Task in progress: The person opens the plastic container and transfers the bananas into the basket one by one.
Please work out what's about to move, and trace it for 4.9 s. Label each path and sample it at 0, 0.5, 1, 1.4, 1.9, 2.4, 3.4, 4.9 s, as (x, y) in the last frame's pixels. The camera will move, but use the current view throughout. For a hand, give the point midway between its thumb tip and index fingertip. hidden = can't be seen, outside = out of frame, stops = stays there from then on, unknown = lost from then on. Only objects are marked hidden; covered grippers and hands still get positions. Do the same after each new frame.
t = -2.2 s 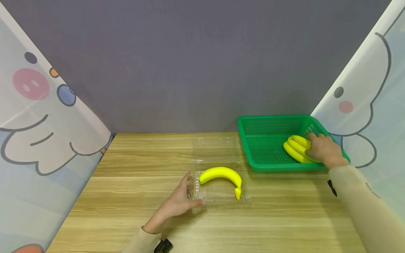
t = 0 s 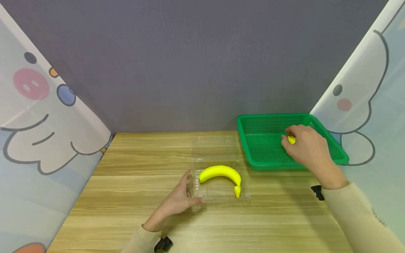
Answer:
right hand: (288, 137) (271, 146) (258, 155) (249, 159) (238, 163) (229, 164) (219, 170) (213, 176)

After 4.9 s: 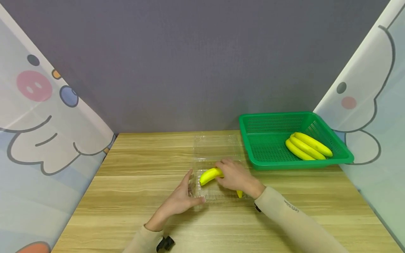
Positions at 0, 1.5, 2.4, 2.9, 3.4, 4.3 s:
single yellow banana: (226, 172) (224, 176) (224, 175) (223, 172) (226, 168) (230, 164)
right hand: (215, 176) (208, 183) (208, 181) (211, 176) (213, 172) (218, 167)

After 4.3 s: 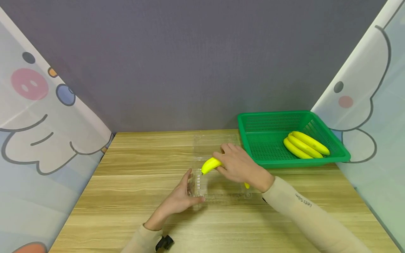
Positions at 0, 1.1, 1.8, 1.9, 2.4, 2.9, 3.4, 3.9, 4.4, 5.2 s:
single yellow banana: (229, 163) (235, 156) (241, 148) (243, 147) (248, 141) (252, 137) (257, 134) (262, 131) (267, 129) (276, 131)
right hand: (217, 166) (222, 158) (230, 148) (231, 147) (237, 141) (241, 138) (247, 134) (252, 130) (259, 127) (268, 128)

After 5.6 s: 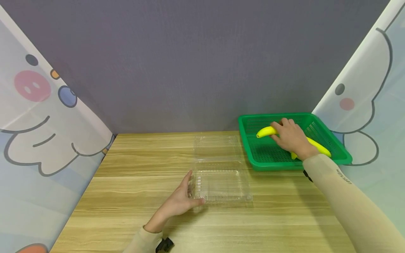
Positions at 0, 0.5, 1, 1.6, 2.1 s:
single yellow banana: (282, 134) (286, 137) (286, 140) (285, 142) (278, 145)
right hand: (274, 132) (277, 134) (276, 139) stops

